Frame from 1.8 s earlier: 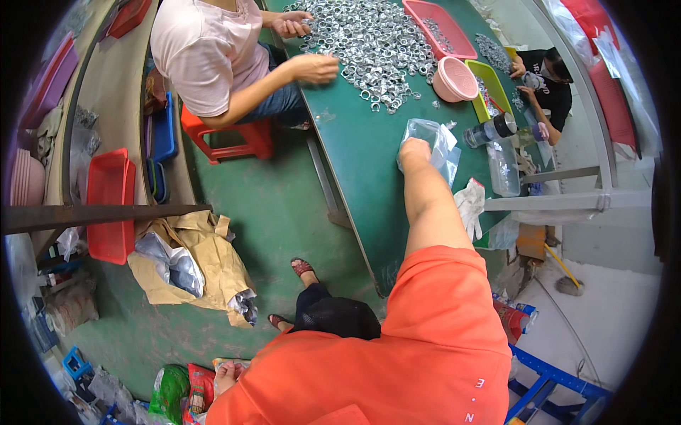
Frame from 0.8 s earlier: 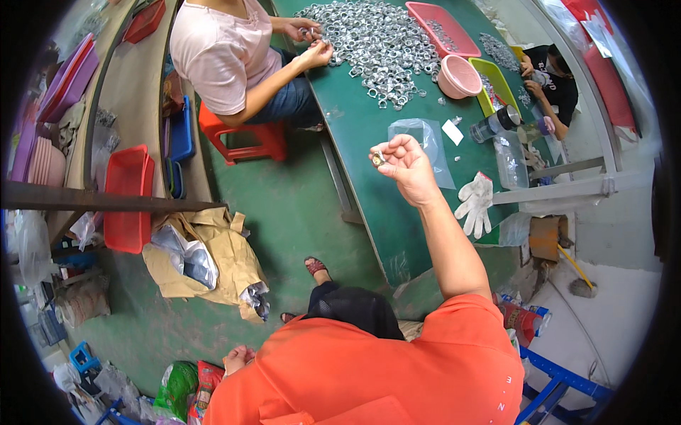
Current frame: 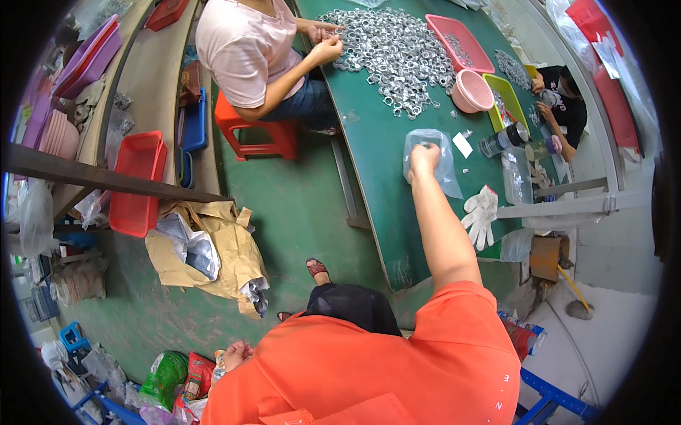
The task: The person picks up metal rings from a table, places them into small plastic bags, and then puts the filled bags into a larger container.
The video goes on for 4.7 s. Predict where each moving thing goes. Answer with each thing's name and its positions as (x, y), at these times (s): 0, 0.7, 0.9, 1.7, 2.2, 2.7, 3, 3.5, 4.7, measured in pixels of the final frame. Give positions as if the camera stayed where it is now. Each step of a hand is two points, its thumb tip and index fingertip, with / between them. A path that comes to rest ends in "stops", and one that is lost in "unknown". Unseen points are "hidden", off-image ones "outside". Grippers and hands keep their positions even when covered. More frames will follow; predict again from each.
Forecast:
silver metal ring: hidden hidden hidden hidden hidden (383, 188) (400, 177) hidden hidden
left hand: (240, 343)/(242, 343) (250, 358)/(254, 361) (249, 357)/(252, 359) (250, 357)/(252, 359) (248, 347)/(252, 350) (245, 347)/(248, 348) (245, 345)/(247, 347) (233, 338)/(236, 340) (213, 285)/(216, 288)
right hand: (417, 147)/(429, 144) (434, 163)/(447, 157) (435, 168)/(446, 163) (442, 163)/(441, 163) (390, 181)/(390, 174) (396, 186)/(381, 177) (408, 174)/(402, 171) (415, 178)/(414, 171) (407, 93)/(409, 92)

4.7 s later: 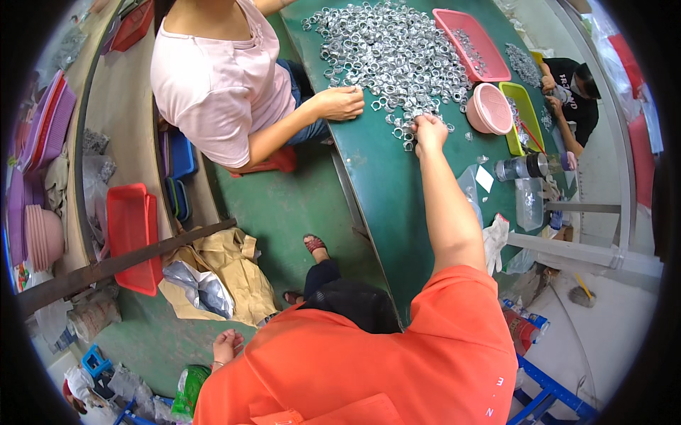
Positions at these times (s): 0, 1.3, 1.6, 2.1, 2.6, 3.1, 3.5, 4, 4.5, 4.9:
silver metal ring: hidden (198, 421) outside outside outside outside outside outside outside outside
left hand: (231, 330)/(234, 331) outside outside outside outside outside outside outside outside outside
right hand: (415, 115)/(417, 113) (208, 424)/(201, 424) outside outside outside outside outside outside outside outside

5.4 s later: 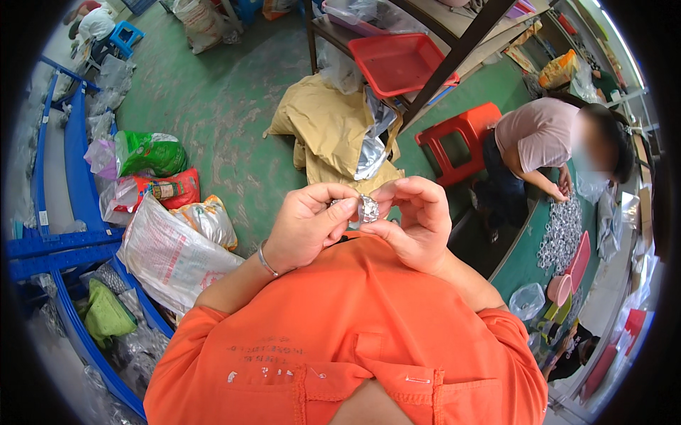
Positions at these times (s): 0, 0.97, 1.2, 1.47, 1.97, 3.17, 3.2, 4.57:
silver metal ring: (367, 209) (371, 197) (386, 198) (395, 196) (389, 209) (393, 214) (393, 213) hidden
silver metal ring: (333, 203) (323, 215) (344, 209) (346, 198) (358, 202) (362, 201) (361, 201) (449, 167)
left hand: (347, 201)/(359, 199) (353, 211)/(349, 203) (362, 216)/(368, 192) (349, 208)/(356, 181) (347, 209)/(344, 197) (347, 209)/(356, 192) (348, 209)/(357, 192) (449, 164)/(453, 164)
right hand: (369, 228)/(396, 184) (379, 213)/(381, 186) (382, 200)/(378, 179) (376, 199)/(373, 193) (365, 215)/(366, 208) (366, 219)/(390, 186) (366, 218)/(389, 185) (520, 271)/(521, 268)

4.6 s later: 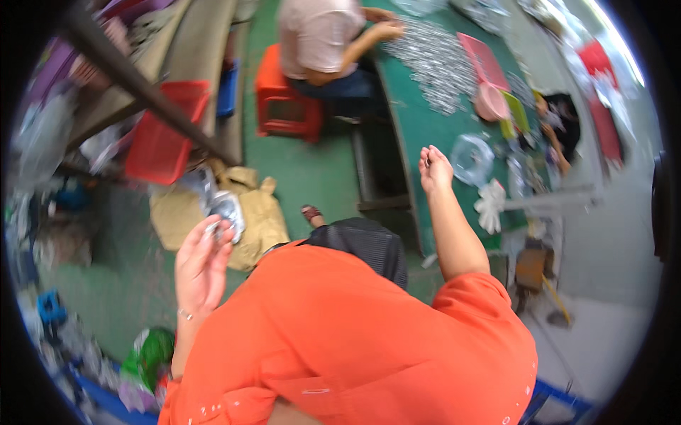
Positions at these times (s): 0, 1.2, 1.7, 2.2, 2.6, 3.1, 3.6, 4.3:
silver metal ring: (213, 229) (217, 248) (217, 245) (216, 247) (215, 237) (212, 245) stops
left hand: (207, 232)/(215, 219) (193, 254)/(209, 254) (222, 262)/(215, 256) (209, 264)/(204, 250) (210, 261)/(209, 250) (205, 258)/(205, 249) (196, 261)/(198, 250) (199, 259)/(203, 249)
right hand: (431, 151)/(429, 146) (230, 253)/(223, 249) (221, 230)/(211, 232) (225, 249)/(205, 235) (225, 235)/(208, 233) (225, 249)/(202, 236) (221, 254)/(198, 239) (218, 249)/(205, 239)

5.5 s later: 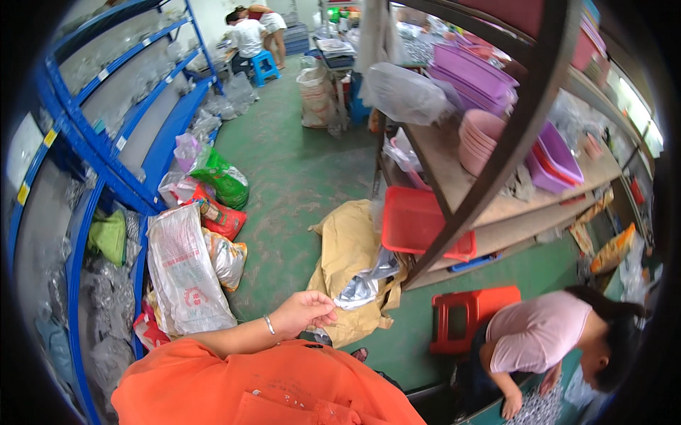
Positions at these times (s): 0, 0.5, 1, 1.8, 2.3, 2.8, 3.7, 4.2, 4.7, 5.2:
small clear bag of metal parts: hidden hidden hidden hidden (335, 44) (335, 44) (357, 40) (354, 86) (365, 90) (374, 81)
left hand: (330, 307)/(333, 306) (231, 262)/(234, 263) (179, 232)/(181, 234) (206, 218)/(206, 219) (264, 113)/(267, 116) (295, 85)/(299, 89) (320, 70)/(321, 73) (359, 89)/(356, 91) (371, 84)/(364, 89) (380, 75)/(374, 80)
right hand: (476, 397)/(480, 400) (381, 326)/(389, 326) (378, 321)/(377, 322) (338, 178)/(342, 180) (339, 163)/(341, 165) (347, 52)/(353, 52) (358, 40)/(360, 45) (351, 79)/(351, 83) (386, 155)/(388, 162) (384, 79)/(387, 77)

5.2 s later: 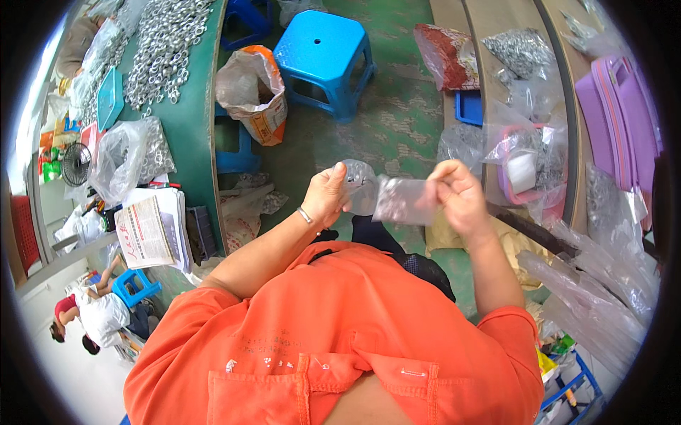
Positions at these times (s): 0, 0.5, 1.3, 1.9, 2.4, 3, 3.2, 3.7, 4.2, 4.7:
small clear bag of metal parts: (359, 185) (348, 182) (349, 191) (372, 193) (459, 179) (482, 162) hidden hidden hidden hidden
small pinkish zip bag of metal parts: (403, 201) (361, 191) (351, 198) (378, 200) (460, 185) (486, 168) hidden hidden hidden hidden
left hand: (340, 161)/(346, 182) (331, 166)/(340, 188) (344, 180)/(344, 206) (382, 187)/(373, 208) (410, 172)/(399, 186) (372, 169)/(361, 184) (364, 169)/(355, 184) (349, 174)/(341, 189) (323, 170)/(318, 176) (246, 195)/(246, 200)
right hand: (435, 185)/(436, 177) (373, 172)/(369, 171) (359, 215)/(354, 204) (391, 204)/(392, 201) (473, 204)/(473, 204) (510, 187)/(510, 190) (520, 201)/(518, 202) (523, 211)/(525, 212) (465, 175)/(466, 173) (353, 123)/(350, 113)

